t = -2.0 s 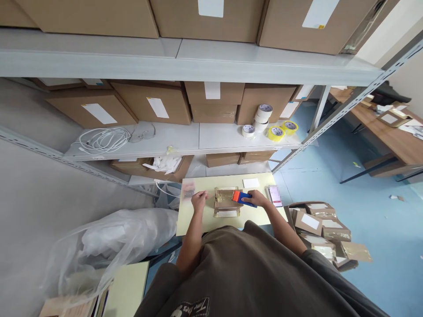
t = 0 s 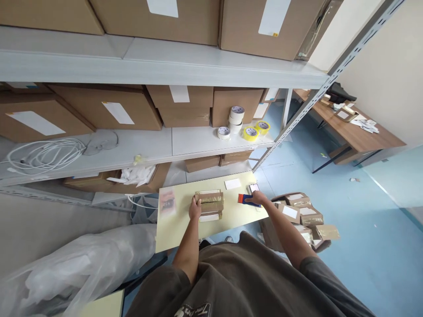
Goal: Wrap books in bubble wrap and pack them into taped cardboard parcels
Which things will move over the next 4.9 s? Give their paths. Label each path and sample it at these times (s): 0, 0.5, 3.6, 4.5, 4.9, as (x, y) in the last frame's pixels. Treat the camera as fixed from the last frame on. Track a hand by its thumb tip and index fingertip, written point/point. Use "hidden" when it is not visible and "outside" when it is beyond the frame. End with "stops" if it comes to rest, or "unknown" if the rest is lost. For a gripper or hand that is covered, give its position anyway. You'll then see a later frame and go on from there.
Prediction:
blue and orange tape dispenser: (249, 200) (227, 198) (242, 206) stops
left hand: (199, 200)/(195, 196) (199, 199)/(195, 196) (209, 212)/(209, 210) (217, 211)/(219, 207) (206, 219)/(202, 209)
right hand: (244, 200)/(251, 200) (227, 202)/(229, 200) (209, 204)/(205, 197) (219, 213)/(220, 197) (217, 217)/(217, 196)

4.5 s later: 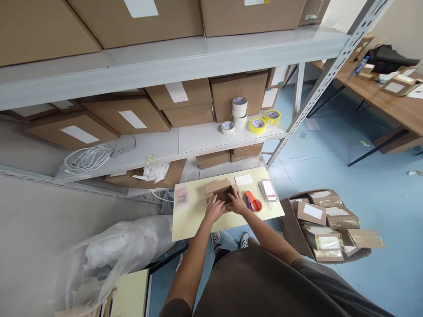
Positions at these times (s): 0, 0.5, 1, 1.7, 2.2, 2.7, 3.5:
small cardboard box: (220, 194) (219, 198) stops
bubble-wrapped book: (181, 196) (181, 196) (181, 196) (181, 198) (181, 199) (176, 205) (206, 190)
left hand: (224, 207)/(226, 203) (214, 214)/(210, 204) (208, 211)/(207, 209) (178, 204)/(177, 196) (178, 204)/(180, 201) (171, 208)/(173, 206) (204, 195)/(203, 197)
right hand: (226, 208)/(228, 193) (224, 213)/(225, 192) (223, 208)/(219, 187) (186, 203)/(186, 194) (181, 207)/(179, 199) (175, 204)/(177, 198) unknown

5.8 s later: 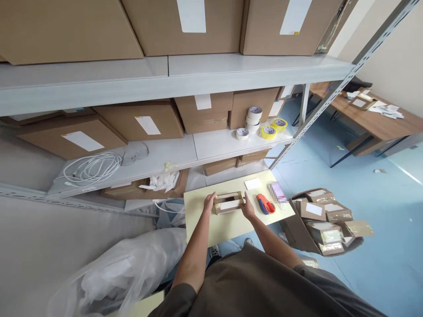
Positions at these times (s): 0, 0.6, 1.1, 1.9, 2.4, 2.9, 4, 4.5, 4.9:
small cardboard box: (229, 203) (228, 203) (232, 203) (232, 205) (235, 208) (238, 205) (238, 205) (244, 202) (245, 202)
blue and orange tape dispenser: (265, 204) (265, 204) (262, 200) (247, 199) (246, 205) (246, 203) (247, 201) (252, 201) (283, 201)
left hand: (217, 195)/(216, 197) (217, 202)/(212, 197) (225, 200)/(219, 196) (232, 203)/(225, 196) (236, 195)/(236, 197) (229, 195)/(233, 196) (224, 204)/(220, 203) (234, 198)/(231, 198) (234, 197)/(232, 198)
right hand: (240, 205)/(244, 193) (244, 204)/(247, 193) (263, 206)/(263, 206) (250, 203)/(249, 202) (248, 208)/(247, 208) (246, 207)/(251, 208) (246, 205)/(251, 202) (251, 204)/(257, 202) (282, 203)/(288, 203)

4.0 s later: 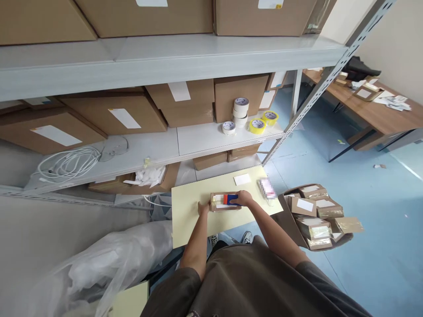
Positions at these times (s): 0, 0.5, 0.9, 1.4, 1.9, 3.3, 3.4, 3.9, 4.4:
small cardboard box: (224, 202) (230, 199) (231, 199) (213, 200) (223, 200) (226, 203) (231, 203) (230, 199) (216, 199)
blue and orange tape dispenser: (231, 199) (235, 198) (267, 199) (220, 197) (229, 198) (230, 202) (236, 202) (257, 201) (218, 193)
left hand: (209, 201)/(206, 200) (220, 195)/(217, 195) (220, 194)/(218, 194) (201, 191)/(204, 192) (216, 194)/(212, 193) (216, 198)/(215, 197) (222, 197)/(221, 196) (220, 195)/(221, 197) (205, 188)/(209, 191)
right hand: (229, 203)/(235, 200) (234, 202)/(241, 200) (266, 202)/(273, 201) (218, 202)/(227, 198) (226, 197)/(235, 198) (227, 203)/(236, 201) (233, 202)/(242, 202) (255, 201)/(264, 203) (216, 194)/(225, 192)

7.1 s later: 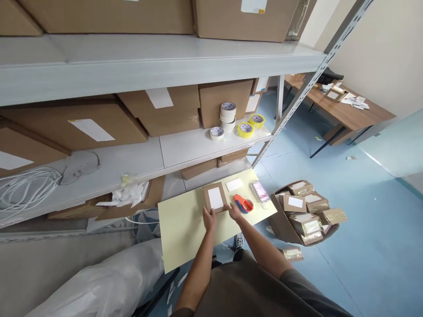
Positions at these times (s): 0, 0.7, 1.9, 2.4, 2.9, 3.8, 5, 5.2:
white shipping label: (235, 185) (233, 183) (238, 185) (243, 180) (244, 183) (252, 179) (244, 190) (249, 190)
left hand: (212, 207)/(202, 203) (230, 185)/(225, 181) (233, 182)/(231, 184) (239, 177)/(236, 174) (244, 182)/(241, 183) unknown
right hand: (226, 204)/(227, 204) (238, 189)/(236, 184) (239, 190)/(241, 177) (250, 178)/(247, 180) (258, 176)/(257, 178) (258, 180)/(253, 176) (252, 188)/(250, 192) (252, 190)/(249, 193)

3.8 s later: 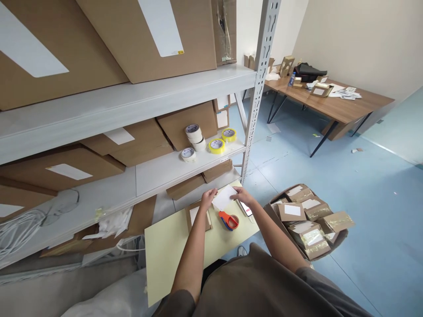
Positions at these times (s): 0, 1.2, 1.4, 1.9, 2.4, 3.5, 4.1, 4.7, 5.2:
white shipping label: (224, 197) (209, 213) (212, 214) (214, 208) (191, 217) (58, 295) (165, 232) (201, 221) (203, 221)
right hand: (230, 198)/(227, 194) (214, 210)/(215, 214) (213, 213)/(214, 216) (215, 213)/(216, 216) (205, 215)/(211, 216) (98, 238)/(109, 236) (171, 237)/(179, 239) (209, 225)/(211, 222) (212, 226)/(213, 224)

